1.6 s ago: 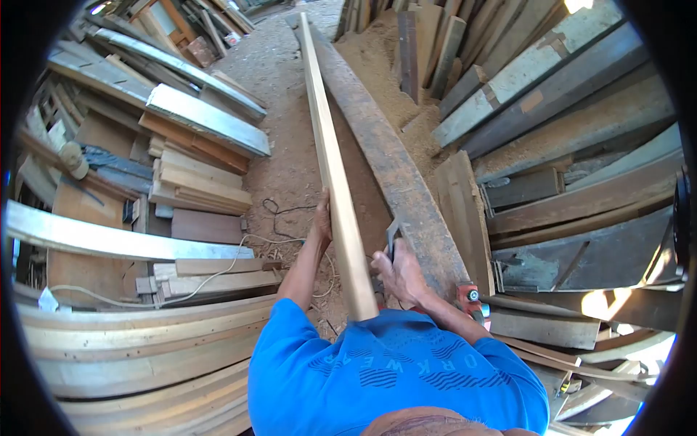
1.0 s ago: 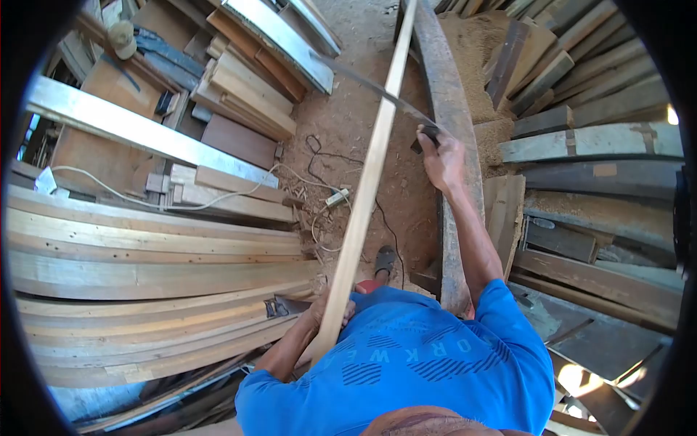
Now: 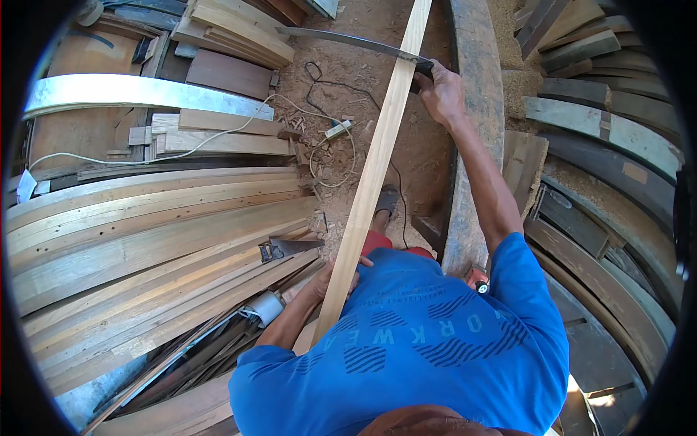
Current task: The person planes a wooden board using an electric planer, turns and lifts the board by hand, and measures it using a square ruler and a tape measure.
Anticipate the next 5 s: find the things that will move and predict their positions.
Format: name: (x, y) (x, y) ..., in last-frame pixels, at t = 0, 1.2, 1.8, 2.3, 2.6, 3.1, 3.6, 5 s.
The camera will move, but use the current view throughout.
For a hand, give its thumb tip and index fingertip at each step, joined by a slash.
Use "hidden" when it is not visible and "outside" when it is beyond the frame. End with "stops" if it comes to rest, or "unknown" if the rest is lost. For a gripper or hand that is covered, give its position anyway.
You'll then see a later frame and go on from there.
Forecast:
long pale wooden board: (383, 142) (381, 126) (372, 141) (372, 144) (382, 146) (378, 148) (377, 147) (390, 103)
steel square ruler with dark handle: (376, 47) (457, 78) (459, 178) (451, 178) (449, 184) (446, 182) (443, 182) (514, 160)
left hand: (343, 258)/(367, 265) (357, 205)/(358, 150) (351, 200)/(356, 149) (351, 200)/(357, 149) (362, 201)/(368, 155) (357, 199)/(364, 153) (358, 198)/(362, 151) (356, 193)/(358, 148)
right hand: (419, 76)/(417, 66) (506, 137)/(495, 135) (502, 218)/(494, 217) (493, 214)/(483, 215) (490, 218)/(481, 220) (484, 213)/(474, 215) (481, 213)/(472, 216) (525, 204)/(517, 202)

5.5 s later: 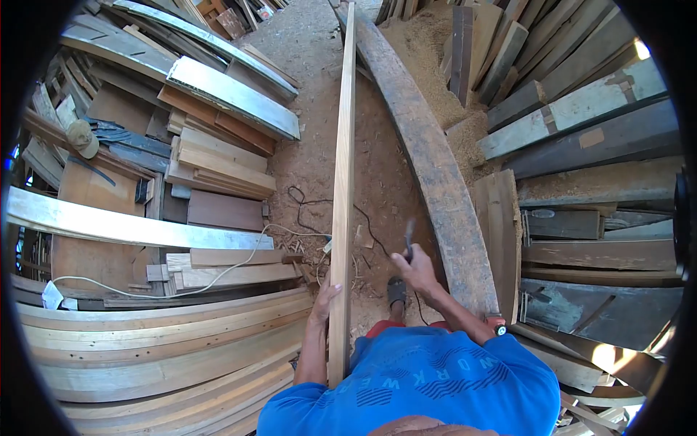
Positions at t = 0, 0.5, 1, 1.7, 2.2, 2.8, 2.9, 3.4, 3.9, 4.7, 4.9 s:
long pale wooden board: (343, 191) (345, 195) (351, 209) (352, 233) (356, 240) (363, 237) (363, 237) (363, 219) (355, 200) (342, 236) (341, 230)
steel square ruler with dark handle: (408, 238) (364, 233) (366, 280) (442, 223) (431, 228) (434, 230) (435, 230) (474, 233) (473, 248) (469, 252) (469, 252)
left hand: (339, 287)/(340, 267) (326, 336)/(332, 312) (342, 228)/(361, 224) (347, 260)/(343, 228) (351, 260)/(347, 230) (357, 260)/(355, 231) (359, 260)/(355, 231) (342, 249)/(368, 258) (337, 259)/(365, 264) stops
right hand: (396, 253)/(405, 257) (353, 230)/(337, 240) (358, 287)/(349, 292) (487, 241)/(480, 242) (475, 242)/(469, 244) (476, 241)/(470, 245) (477, 241)/(471, 245) (466, 257)/(470, 250) (457, 279)/(461, 271) (394, 264)/(392, 263) (396, 266)/(394, 266)

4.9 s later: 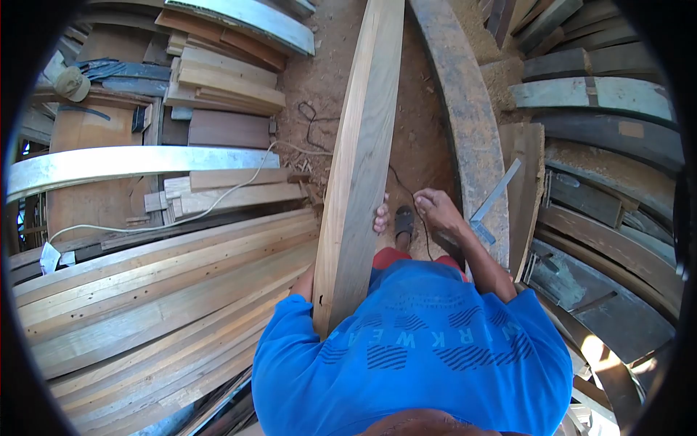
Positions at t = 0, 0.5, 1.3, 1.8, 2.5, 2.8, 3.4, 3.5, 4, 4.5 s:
long pale wooden board: (363, 153) (369, 126) (400, 101) (435, 36) (112, 7) (83, 79) (89, 81) outside hidden (573, 162)
left hand: (357, 190)/(386, 196) (353, 215)/(371, 228) (347, 232)/(338, 234) (367, 194)/(360, 173) (188, 138)/(169, 109) (109, 107)/(87, 108) (261, 20)/(222, 29) outside/(231, 8) (420, 31)/(426, 43) (440, 73)/(464, 63)
right hand: (418, 200)/(416, 200) (410, 157)/(413, 152) (399, 133)/(397, 127) (456, 69)/(444, 75) (310, 13)/outside (203, 53)/outside unknown

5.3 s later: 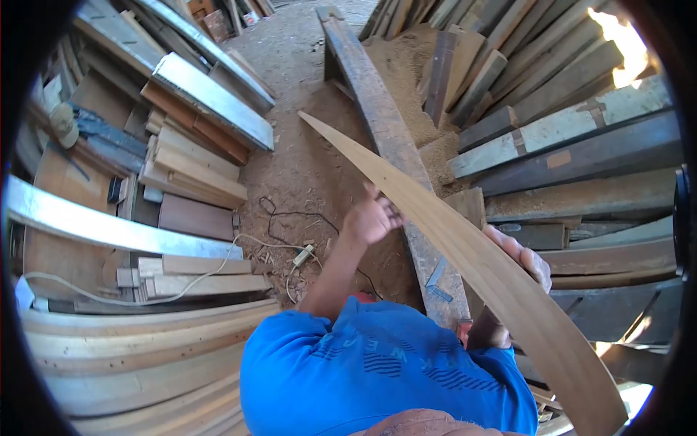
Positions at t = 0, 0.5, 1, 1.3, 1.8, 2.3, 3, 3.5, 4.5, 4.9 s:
long pale wooden board: (436, 218) (442, 301) (328, 346) (297, 343) (315, 339) (320, 343) (320, 336) (319, 327) stops
steel square ruler with dark handle: (437, 274) (437, 274) (437, 274) (451, 256) (438, 268) (435, 280) (417, 259) (380, 315) (376, 317) (375, 317)
left hand: (364, 183)/(391, 182) (412, 299)/(449, 272) (301, 315)/(350, 313) (263, 352)/(311, 344) (307, 365)/(326, 359) (322, 364)/(319, 343) (322, 353)/(311, 321) stops
right hand: (526, 294)/(519, 255) (457, 314)/(461, 280) (381, 390)/(366, 380) (416, 288)/(425, 273) (435, 300)/(437, 289) (421, 304)/(431, 292) (447, 280)/(441, 280) (417, 315)/(411, 320) (410, 318)/(405, 323) (410, 317)/(405, 324)

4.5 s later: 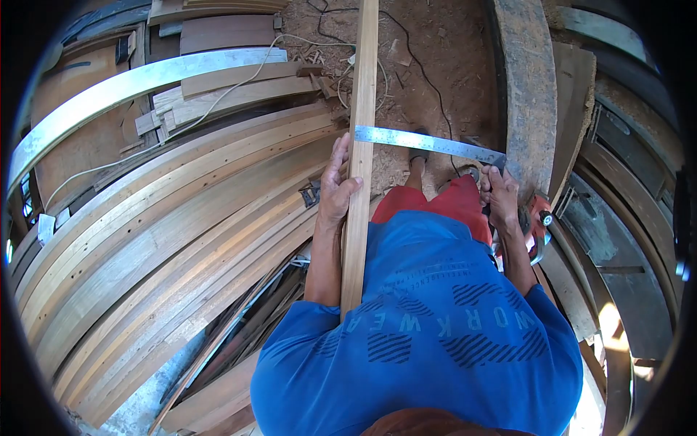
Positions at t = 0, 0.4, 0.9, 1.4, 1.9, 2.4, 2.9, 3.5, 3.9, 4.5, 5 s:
long pale wooden board: (363, 142) (362, 143) (359, 144) (354, 107) (381, 89) (415, 87) (461, 97) (442, 102) (360, 99) (317, 83) (304, 100)
steel square ruler with dark handle: (446, 146) (445, 146) (443, 147) (556, 98) (547, 111) stops
yellow and black tape measure: hidden hidden hidden (544, 347) (544, 347) (544, 347) (544, 343) (537, 343) (591, 250) (381, 124) (402, 119)
left hand: (357, 185)/(350, 139) (355, 184)/(350, 141) (353, 183)/(351, 142) (345, 163)/(343, 141) (355, 161)/(362, 160) (392, 132)/(398, 136) (444, 136)/(433, 140) (417, 154)/(415, 154) (332, 148)/(359, 144) (323, 128)/(317, 106) (291, 123)/(295, 119)
right hand: (494, 165)/(485, 170) (494, 165)/(485, 171) (491, 166)/(482, 172) (535, 122)/(542, 118) (549, 159)/(561, 152) (552, 342)/(548, 352) (548, 341)/(542, 349) (541, 344)/(541, 341) (604, 260)/(602, 233) (367, 141)/(370, 84) (397, 139)/(380, 105)

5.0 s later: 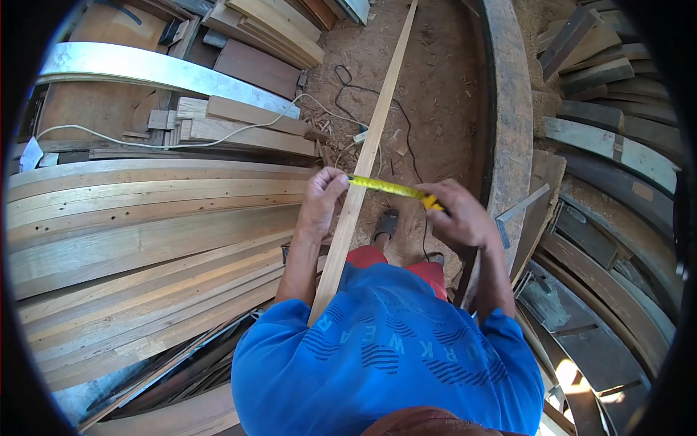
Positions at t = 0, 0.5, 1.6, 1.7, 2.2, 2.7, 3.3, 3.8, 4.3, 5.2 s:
long pale wooden board: (364, 166) (362, 162) (369, 161) (370, 161) (367, 160) (363, 161) (360, 162) (360, 162) (366, 178) (392, 207)
yellow and black tape measure: (433, 202) (445, 151) (447, 159) (448, 159) (446, 160) (447, 179) (444, 190) (501, 241) (496, 255) (515, 285)
left hand: (349, 181)/(349, 179) (363, 206)/(349, 164) (366, 207)/(354, 166) (368, 207)/(353, 166) (367, 202)/(354, 166) (367, 203)/(352, 165) (358, 202)/(348, 162) (333, 213)/(362, 214) (340, 239)/(369, 244) (362, 270)/(363, 251)
right hand: (433, 214)/(424, 188) (441, 159)/(438, 143) (443, 165)/(440, 151) (443, 165)/(441, 151) (441, 166)/(438, 152) (441, 183)/(439, 171) (440, 195)/(440, 182) (495, 238)/(508, 228) (494, 257)/(512, 252) (382, 256)/(375, 252)

